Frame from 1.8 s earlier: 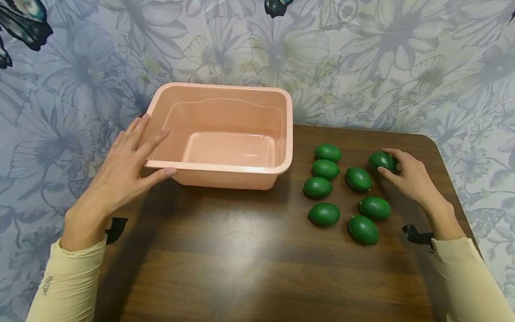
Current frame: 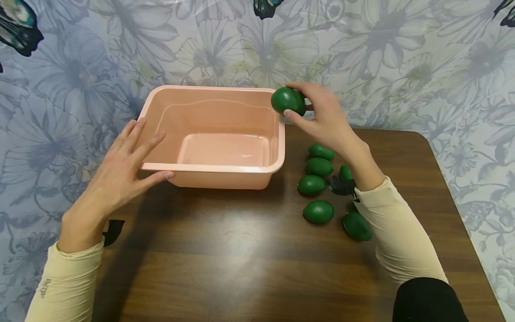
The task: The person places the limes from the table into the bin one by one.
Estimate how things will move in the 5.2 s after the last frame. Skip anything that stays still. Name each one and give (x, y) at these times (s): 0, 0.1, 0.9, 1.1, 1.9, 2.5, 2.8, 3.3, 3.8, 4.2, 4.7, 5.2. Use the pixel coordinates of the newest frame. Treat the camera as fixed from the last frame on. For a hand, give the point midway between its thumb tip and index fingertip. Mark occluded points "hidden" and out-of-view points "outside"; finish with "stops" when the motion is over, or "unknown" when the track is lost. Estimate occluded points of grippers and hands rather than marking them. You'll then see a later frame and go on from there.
green lime: (288, 101) (281, 102) (183, 159) stops
green lime: (347, 174) (347, 174) (347, 174) (347, 174) (347, 174) (347, 174) (352, 172) (353, 171) (359, 165) (356, 154) (343, 134) (329, 121)
right hand: (279, 100) (272, 101) (273, 110) (291, 117) (333, 142) (345, 159) (343, 167) (344, 171) (350, 164) (348, 153) (336, 133) (322, 119)

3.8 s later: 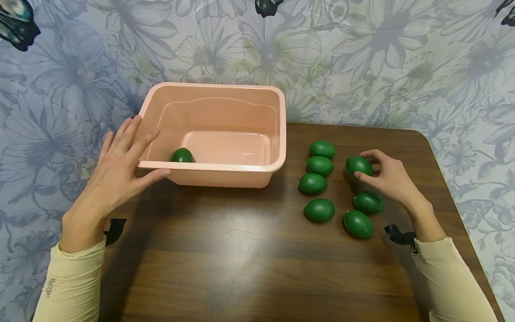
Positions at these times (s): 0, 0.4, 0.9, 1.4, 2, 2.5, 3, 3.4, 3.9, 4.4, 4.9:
green lime: (359, 168) (356, 157) (344, 136) (330, 123) (302, 104) (275, 100) (193, 137) stops
right hand: (351, 165) (348, 154) (337, 134) (323, 120) (295, 103) (267, 99) (275, 105) (293, 116) (313, 133) (331, 146) (353, 168)

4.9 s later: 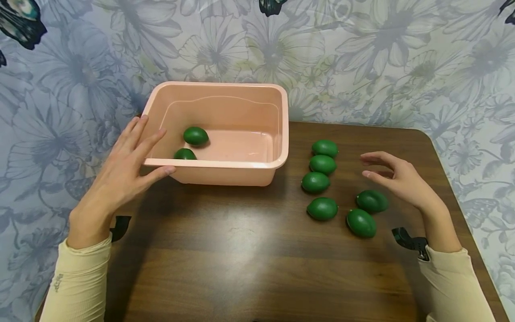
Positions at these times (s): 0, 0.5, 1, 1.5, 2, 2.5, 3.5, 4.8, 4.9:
green lime: (372, 201) (372, 201) (372, 200) (374, 193) (369, 169) (354, 145) (319, 102) (266, 101) (229, 168)
right hand: (355, 166) (362, 185) (359, 198) (363, 193) (359, 172) (346, 148) (312, 104) (261, 98) (262, 99)

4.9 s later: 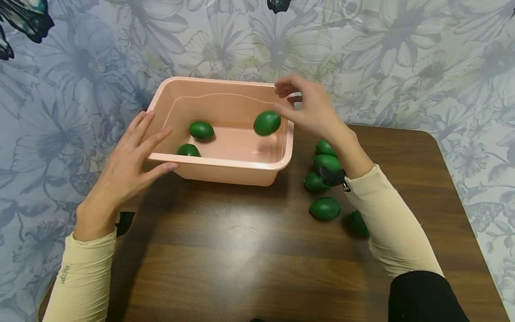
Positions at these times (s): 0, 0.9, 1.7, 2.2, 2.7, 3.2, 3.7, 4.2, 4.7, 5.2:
green lime: (325, 148) (325, 148) (325, 148) (327, 146) (333, 144) (334, 135) (326, 116) (303, 100) (278, 96) (246, 161)
right hand: (268, 97) (312, 125) (323, 142) (320, 145) (326, 142) (324, 133) (316, 114) (295, 99) (270, 95) (273, 99)

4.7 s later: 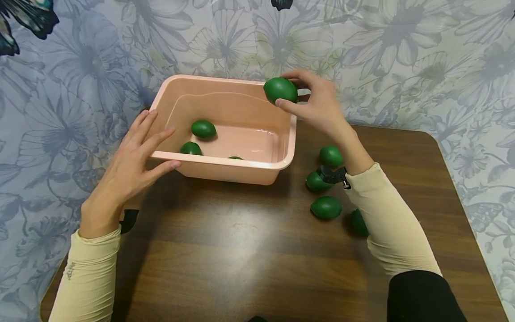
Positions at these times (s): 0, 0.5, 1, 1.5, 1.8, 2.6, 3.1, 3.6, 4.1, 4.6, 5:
green lime: (281, 91) (249, 157) stops
green lime: (331, 157) (331, 157) (331, 157) (331, 157) (331, 157) (331, 157) (326, 157) (330, 155) (335, 157) (340, 146) (339, 124)
right hand: (273, 90) (276, 94) (305, 109) (315, 131) (323, 138) (333, 154) (326, 155) (324, 154) (324, 156) (331, 145) (330, 122)

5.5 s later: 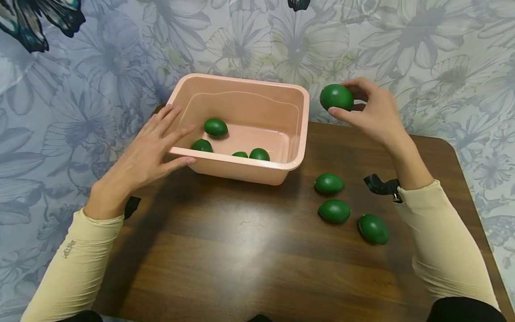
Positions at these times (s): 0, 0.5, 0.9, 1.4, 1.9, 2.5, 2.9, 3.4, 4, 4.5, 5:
green lime: (336, 98) (308, 92) (234, 143) stops
green lime: (329, 184) (329, 184) (329, 184) (329, 184) (329, 184) (329, 184) (329, 184) (329, 184) (336, 163) (336, 136) (328, 109)
right hand: (327, 99) (299, 93) (294, 96) (315, 116) (320, 136) (323, 168) (320, 179) (319, 183) (326, 163) (326, 135) (319, 107)

